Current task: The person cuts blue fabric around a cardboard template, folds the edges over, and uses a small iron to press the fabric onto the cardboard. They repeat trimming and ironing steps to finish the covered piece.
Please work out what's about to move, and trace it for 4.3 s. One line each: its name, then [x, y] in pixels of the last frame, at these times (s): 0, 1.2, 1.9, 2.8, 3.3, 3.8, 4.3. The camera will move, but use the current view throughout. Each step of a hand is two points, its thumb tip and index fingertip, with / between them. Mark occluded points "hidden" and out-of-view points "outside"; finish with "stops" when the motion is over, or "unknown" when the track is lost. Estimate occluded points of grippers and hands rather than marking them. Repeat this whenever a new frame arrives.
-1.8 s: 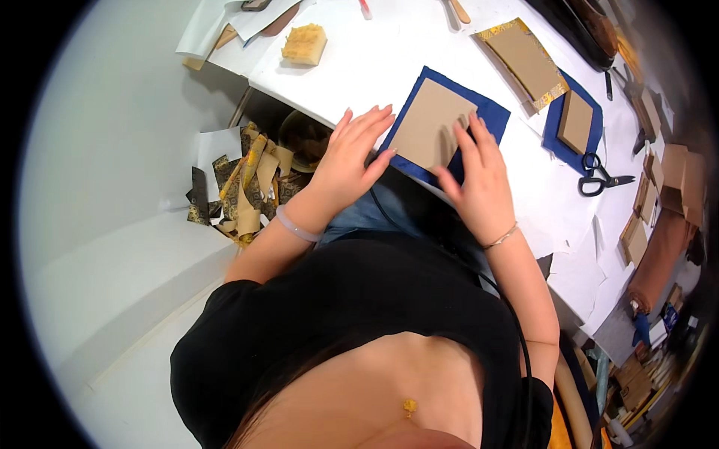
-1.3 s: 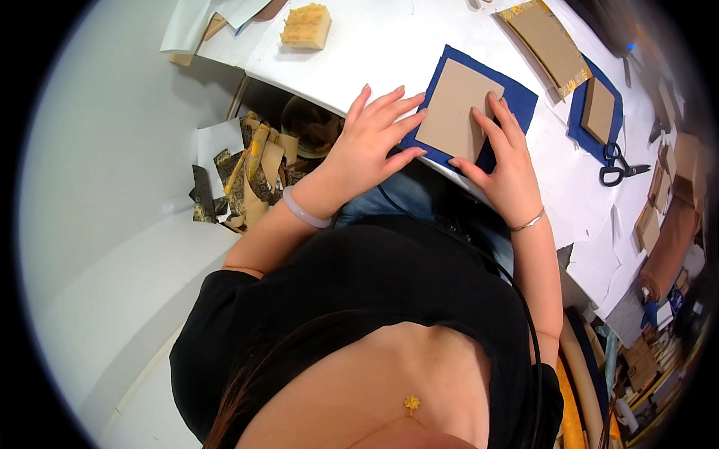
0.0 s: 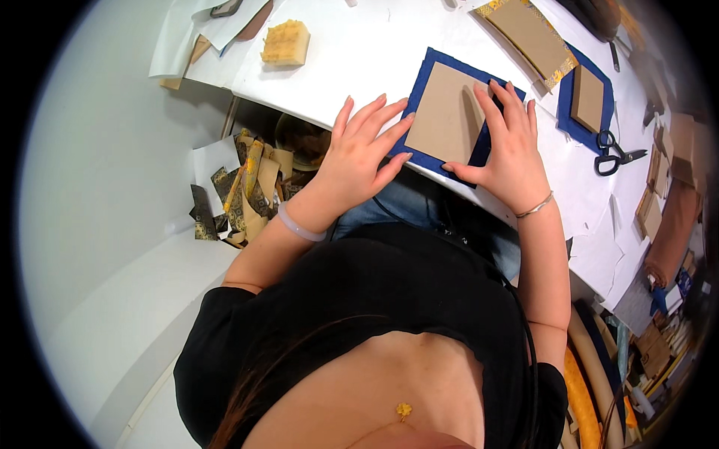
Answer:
blue fabric piece with shiny backing: [458, 119] [438, 104] [437, 106] stops
cardboard rectangle: [448, 116] [430, 104] stops
black scissors: [620, 158] [622, 164] [556, 238] [497, 220] [488, 219] stops
left hand: [402, 156]/[412, 118] [429, 128]/[435, 98] [420, 121]/[426, 99] [417, 127]/[425, 94] stops
right hand: [456, 161]/[476, 90] [616, 166]/[614, 175] [542, 278]/[534, 275] [497, 263]/[495, 267] [481, 261]/[485, 266] [477, 261]/[485, 268] [475, 256]/[484, 263]

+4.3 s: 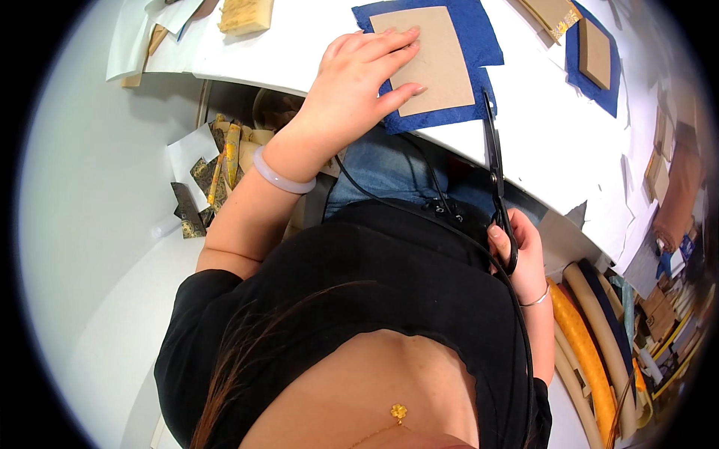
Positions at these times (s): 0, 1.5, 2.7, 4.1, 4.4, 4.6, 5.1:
black scissors: [495, 180] [496, 149] [496, 125] [492, 99] [494, 98] [494, 97] [493, 90]
right hand: [486, 226]/[496, 232] [489, 191]/[494, 205] [488, 168]/[494, 182] [483, 137]/[492, 160] [488, 138]/[497, 162] [486, 139]/[498, 160] [488, 129]/[499, 155]

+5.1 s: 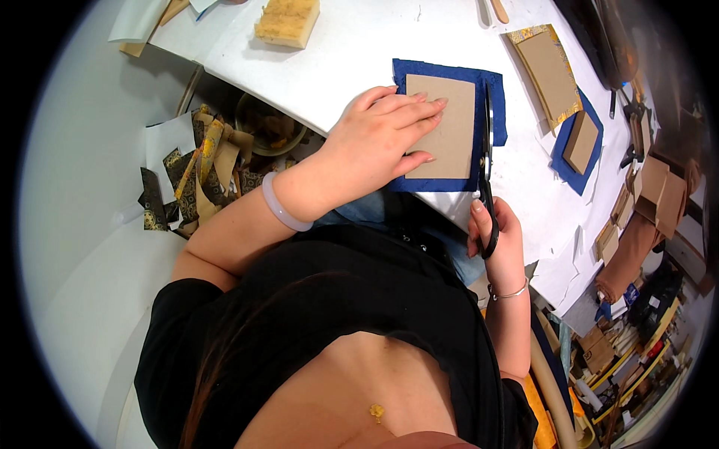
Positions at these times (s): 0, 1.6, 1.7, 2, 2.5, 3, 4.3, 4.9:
blue fabric piece with shiny backing: hidden [434, 123] [433, 123] [425, 117] [424, 110] [424, 110] [416, 127] [401, 133]
cardboard rectangle: hidden [438, 125] [438, 125] [431, 122] [431, 111] [431, 111] [415, 127] [400, 135]
black scissors: [486, 164] [586, 232] [584, 236] [573, 249] [586, 264] [572, 257] [548, 262] [559, 254]
narrow blue fabric strip: hidden [482, 165] [482, 165] [482, 165] [507, 146] [324, 89] hidden hidden
wide blue fabric scrap: [498, 109] [498, 109] [498, 109] [498, 109] [498, 109] [301, 59] hidden hidden
right hand: [474, 198]/[476, 219] [558, 234]/[549, 245] [558, 238]/[550, 250] [546, 252]/[543, 263] [547, 253]/[543, 260] [557, 251]/[553, 257] [517, 280]/[514, 266] [531, 268]/[526, 257]

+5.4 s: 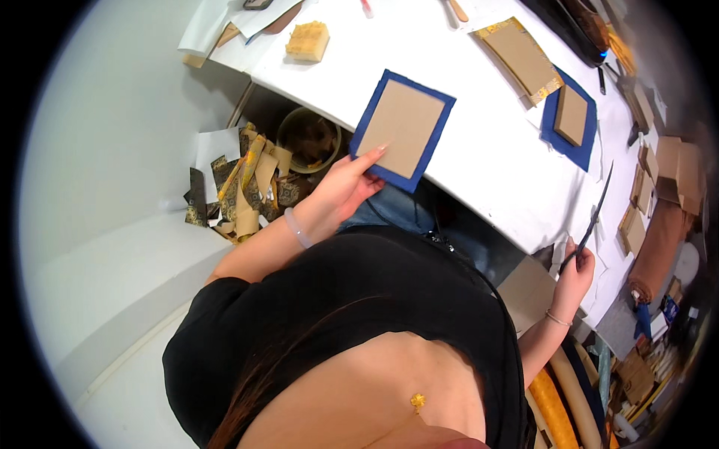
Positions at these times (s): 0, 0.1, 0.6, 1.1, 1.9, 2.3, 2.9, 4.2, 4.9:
blue fabric piece with shiny backing: [402, 130] [393, 135] [378, 136] [422, 134] [449, 99] [470, 142] [457, 148] stops
cardboard rectangle: [401, 129] [392, 135] [377, 134] [464, 143] [527, 165] [587, 209] [520, 158] [457, 148] [456, 147]
black scissors: [593, 219] [597, 230] [596, 230] [591, 232] [592, 238] stops
left hand: [379, 148]/[387, 146] [372, 149]/[376, 142] [355, 145]/[356, 133] [434, 129]/[439, 119] [442, 65]/[452, 84] [425, 144]/[469, 161] [431, 145]/[442, 138] [400, 144]/[415, 132] [399, 141]/[417, 129]
right hand: [571, 243]/[571, 249] [578, 244]/[584, 255] [577, 243]/[591, 252] [572, 246]/[588, 254] [557, 190]/[548, 183] [598, 239]/[590, 229] [550, 187]/[546, 173] [492, 178]/[510, 166] [492, 194]/[494, 185]

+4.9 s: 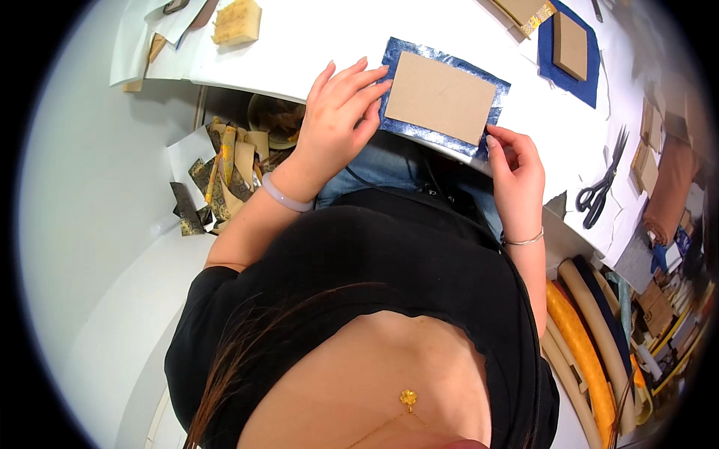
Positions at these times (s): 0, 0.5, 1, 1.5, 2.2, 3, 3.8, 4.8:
blue fabric piece with shiny backing: [443, 98] [443, 96] [444, 96] [438, 124] [427, 74] [437, 80] stops
cardboard rectangle: [440, 98] [440, 98] [443, 96] [438, 125] hidden hidden hidden hidden
left hand: [371, 103]/[389, 85] [372, 103]/[389, 85] [408, 145]/[426, 100] [380, 138]/[412, 128] [412, 58]/[387, 46] [410, 106]/[420, 83] [414, 109]/[424, 84] [413, 100]/[417, 81]
right hand: [492, 143]/[492, 133] [491, 145]/[490, 133] [449, 154]/[464, 109] [471, 171]/[462, 140] [450, 115]/[446, 92] [478, 31]/[472, 31] unknown

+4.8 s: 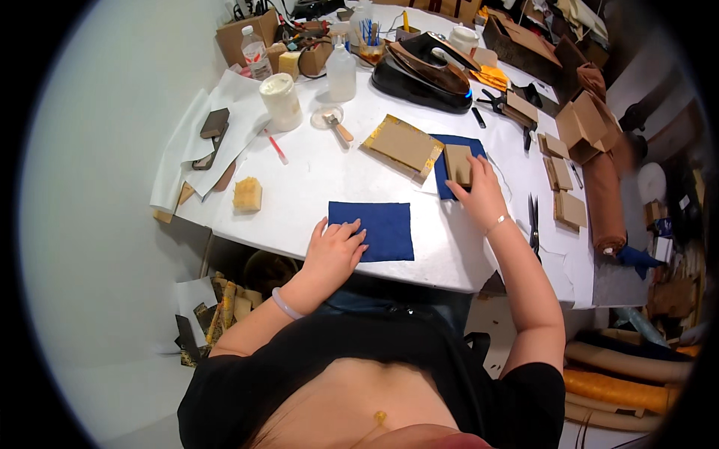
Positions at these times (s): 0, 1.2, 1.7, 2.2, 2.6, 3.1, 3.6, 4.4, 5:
black and copper iron: [430, 64] [437, 68] [451, 66] [363, 221] [344, 210] [344, 239] [335, 210] [329, 211] [333, 225]
blue fabric piece: [458, 168] [447, 156] stops
stack of cardboard cards: [458, 165] [480, 159] stops
left hand: [362, 247]/[363, 234] [369, 267]/[365, 240] [357, 235]/[352, 217] [275, 213]/[279, 205] [279, 206]/[284, 200] [250, 211]/[259, 202] [243, 215]/[254, 203] [240, 220]/[247, 207] [243, 223]/[248, 213]
right hand: [455, 183]/[471, 158] [448, 58]/[462, 49] [480, 50]/[488, 42] [408, 217]/[421, 197] [377, 208]/[401, 191] [398, 255]/[400, 231] [363, 202]/[390, 187] [342, 199]/[371, 186] [344, 214]/[370, 200]

